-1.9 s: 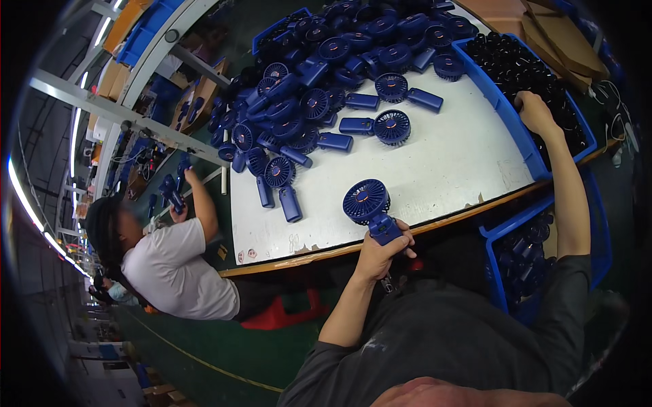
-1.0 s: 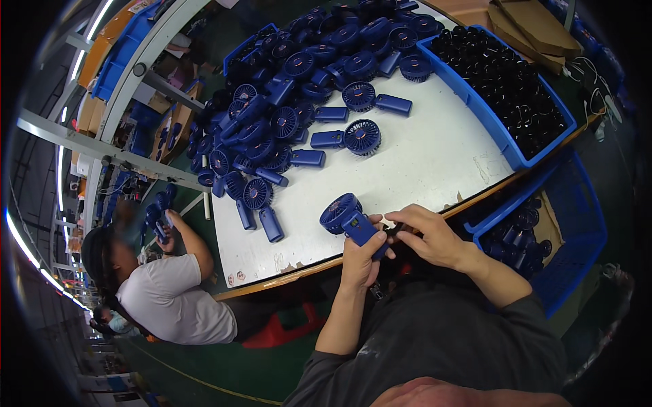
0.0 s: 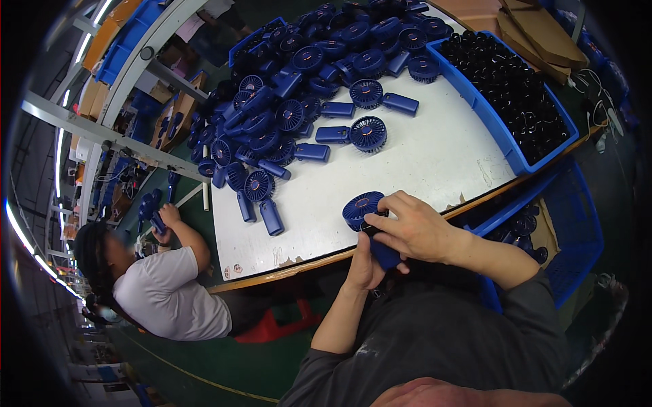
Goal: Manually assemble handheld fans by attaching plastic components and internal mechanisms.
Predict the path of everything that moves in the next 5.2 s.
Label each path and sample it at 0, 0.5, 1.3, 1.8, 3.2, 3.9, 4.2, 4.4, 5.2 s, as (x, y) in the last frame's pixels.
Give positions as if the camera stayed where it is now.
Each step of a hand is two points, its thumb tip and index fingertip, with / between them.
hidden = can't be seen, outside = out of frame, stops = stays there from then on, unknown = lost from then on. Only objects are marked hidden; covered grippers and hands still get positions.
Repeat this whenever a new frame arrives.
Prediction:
blue handheld fan: (372, 224) (402, 214) (520, 228) (511, 248) hidden hidden hidden hidden hidden
blue handheld fan: hidden hidden hidden (225, 210) (329, 240) (367, 229) (346, 233) (346, 231) (374, 226)
left hand: (358, 233)/(396, 227) (413, 234)/(381, 195) (400, 256)/(401, 236) (330, 251)/(327, 235) (323, 239)/(316, 222) (388, 257)/(391, 230) (377, 256)/(375, 243) (379, 249)/(376, 239) (394, 243)/(400, 231)
right hand: (381, 241)/(372, 219) (396, 251)/(390, 234) (510, 235)/(508, 220) (503, 257)/(513, 250) (384, 263)/(377, 247) (482, 104)/(479, 90) (501, 97)/(498, 89) (504, 89)/(500, 81) (396, 231)/(386, 216)

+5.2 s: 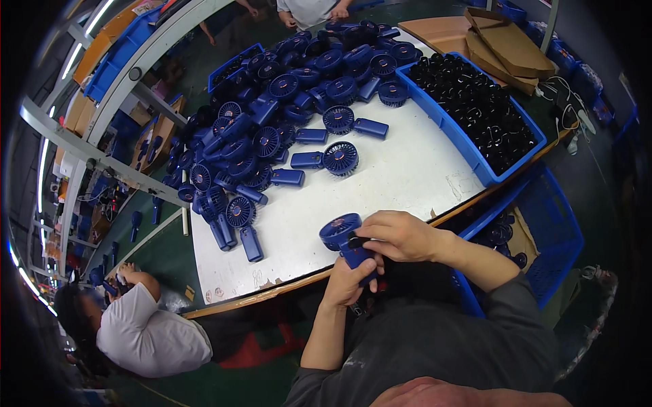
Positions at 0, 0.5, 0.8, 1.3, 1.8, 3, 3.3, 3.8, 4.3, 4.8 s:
blue handheld fan: (348, 243) (344, 239) (398, 220) (477, 229) (488, 254) hidden hidden hidden hidden hidden
blue handheld fan: (214, 225) (214, 225) (214, 225) (214, 225) (214, 225) (314, 245) (351, 258) (349, 236) (333, 238) (341, 236)
small black plastic clip: hidden hidden hidden hidden hidden hidden hidden hidden (417, 155) (370, 240)
left hand: (370, 259)/(374, 248) (339, 240)/(362, 227) (393, 250)/(354, 213) (371, 263)/(362, 241) (235, 240)/(216, 240) (341, 261)/(324, 244) (319, 238)/(348, 233) (370, 273)/(371, 246) (375, 249)/(367, 235) (380, 253)/(375, 241)
right hand: (371, 248)/(360, 234) (358, 268)/(345, 238) (388, 247)/(381, 234) (467, 246)/(453, 224) (485, 267)/(494, 255) (362, 285)/(356, 262) (360, 291)/(360, 272) (473, 112)/(471, 107) (431, 151)/(422, 145) (380, 245)/(376, 236)

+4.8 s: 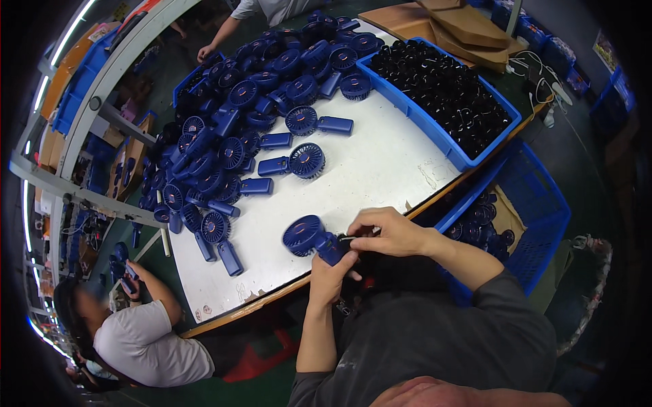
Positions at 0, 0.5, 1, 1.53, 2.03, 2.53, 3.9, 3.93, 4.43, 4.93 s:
blue handheld fan: (315, 241) (323, 245) (391, 212) (481, 231) hidden hidden hidden hidden hidden hidden
blue handheld fan: (221, 241) (221, 241) (221, 241) (221, 241) (267, 254) (331, 241) (302, 241) (301, 241) (306, 247) (321, 249)
small black plastic clip: hidden hidden hidden hidden hidden hidden (342, 242) (343, 242) (345, 234) (322, 246)
left hand: (356, 253)/(350, 241) (318, 245)/(342, 233) (383, 252)/(380, 231) (228, 253)/(206, 257) (292, 263)/(281, 253) (317, 248)/(358, 224) (342, 246)/(336, 237) (341, 246)/(335, 238) (349, 249)/(340, 241) (323, 251)/(352, 239)
right hand: (355, 246)/(350, 237) (346, 270)/(327, 243) (393, 229)/(366, 218) (481, 241)/(487, 233) (397, 257)/(392, 239) (353, 272)/(356, 251) (354, 241)/(342, 235) (353, 241)/(341, 234) (351, 243)/(351, 243) (340, 250)/(321, 235)

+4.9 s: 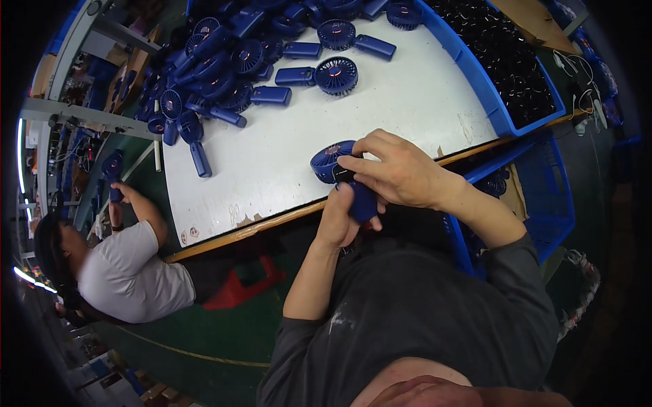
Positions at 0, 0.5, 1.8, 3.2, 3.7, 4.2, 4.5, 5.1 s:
blue handheld fan: (346, 178) (442, 178) hidden hidden hidden hidden hidden hidden
blue handheld fan: (195, 142) (195, 142) (359, 159) (337, 163) (490, 192) hidden hidden hidden
blue handheld fan: hidden hidden hidden (203, 138) (203, 138) (232, 164) (334, 177) (338, 163)
left hand: (344, 180)/(376, 173) (350, 162)/(296, 118) (368, 180)/(389, 160) (343, 164)/(368, 160) (223, 139)/(196, 144) (267, 165)/(257, 162) (318, 174)/(312, 158) (370, 203)/(370, 177)
right hand: (363, 183)/(346, 161) (425, 206)/(426, 180) (400, 157)/(400, 148) (360, 199)/(352, 158) (475, 203)/(481, 193) (445, 203)/(445, 189) (352, 219)/(353, 195) (477, 41)/(479, 28)

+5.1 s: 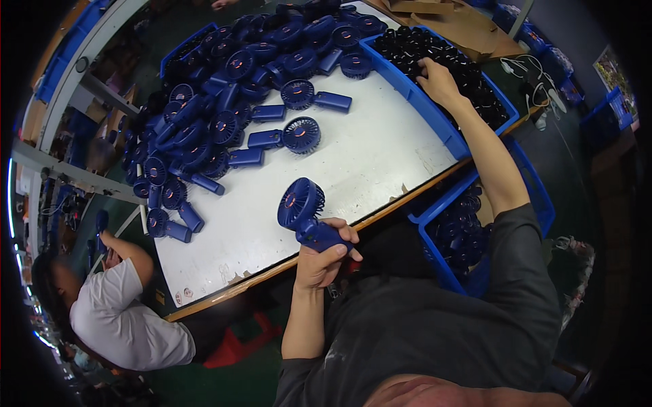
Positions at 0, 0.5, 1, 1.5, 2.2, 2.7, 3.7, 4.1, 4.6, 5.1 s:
blue handheld fan: (311, 217) (294, 217) (306, 227) (407, 194) hidden hidden hidden hidden hidden hidden
blue handheld fan: (167, 227) (167, 227) (167, 227) (167, 227) (165, 229) (344, 210) (289, 217) (287, 217) (286, 217) (281, 228)
left hand: (345, 247)/(341, 225) (332, 217)/(326, 206) (305, 224)/(333, 217) (290, 201)/(240, 175) (177, 225)/(159, 231) (324, 219)/(305, 198) (329, 232)/(325, 217) (324, 229)/(321, 217) (319, 228)/(314, 216) (313, 234)/(310, 222)
right hand: (422, 75)/(422, 62) (347, 219)/(335, 200) (325, 230)/(306, 214) (399, 225)/(395, 204) (453, 224)/(456, 217) (348, 253)/(344, 229) (436, 83)/(430, 79) (439, 82)/(431, 74) (441, 83)/(441, 82) (426, 96)/(425, 93)

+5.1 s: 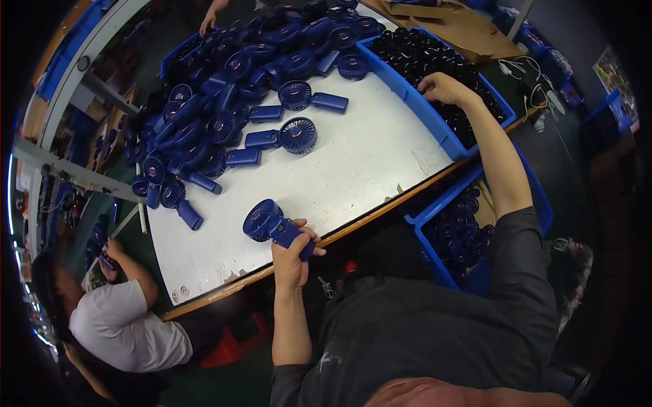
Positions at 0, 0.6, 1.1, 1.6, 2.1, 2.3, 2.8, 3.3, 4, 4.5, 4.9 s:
blue handheld fan: (275, 228) (272, 229) (277, 226) (275, 230) (300, 229) (297, 228) (453, 211) hidden hidden hidden hidden
blue handheld fan: (179, 202) (179, 202) (179, 202) (179, 202) (179, 202) (179, 202) (175, 206) (210, 220) (318, 210) (297, 216) (294, 217)
small black plastic clip: hidden hidden (423, 76) (325, 227) (303, 231) hidden hidden hidden hidden hidden hidden
left hand: (307, 234)/(304, 222) (308, 234)/(304, 223) (318, 233)/(314, 221) (321, 229)/(316, 218) (298, 234)/(333, 223) (303, 225)/(324, 212) (191, 198)/(166, 202) (226, 223)/(216, 218) (341, 237)/(349, 207) (336, 243)/(329, 212) (330, 239)/(328, 227)
right hand: (423, 98)/(422, 94) (425, 105)/(421, 99) (421, 68)/(422, 65) (335, 234)/(320, 220) (318, 237)/(302, 221) (321, 255)/(306, 221) (441, 231)/(442, 211) (434, 229)/(434, 221) (383, 151)/(378, 144) (415, 79)/(415, 73) (418, 82)/(416, 76)

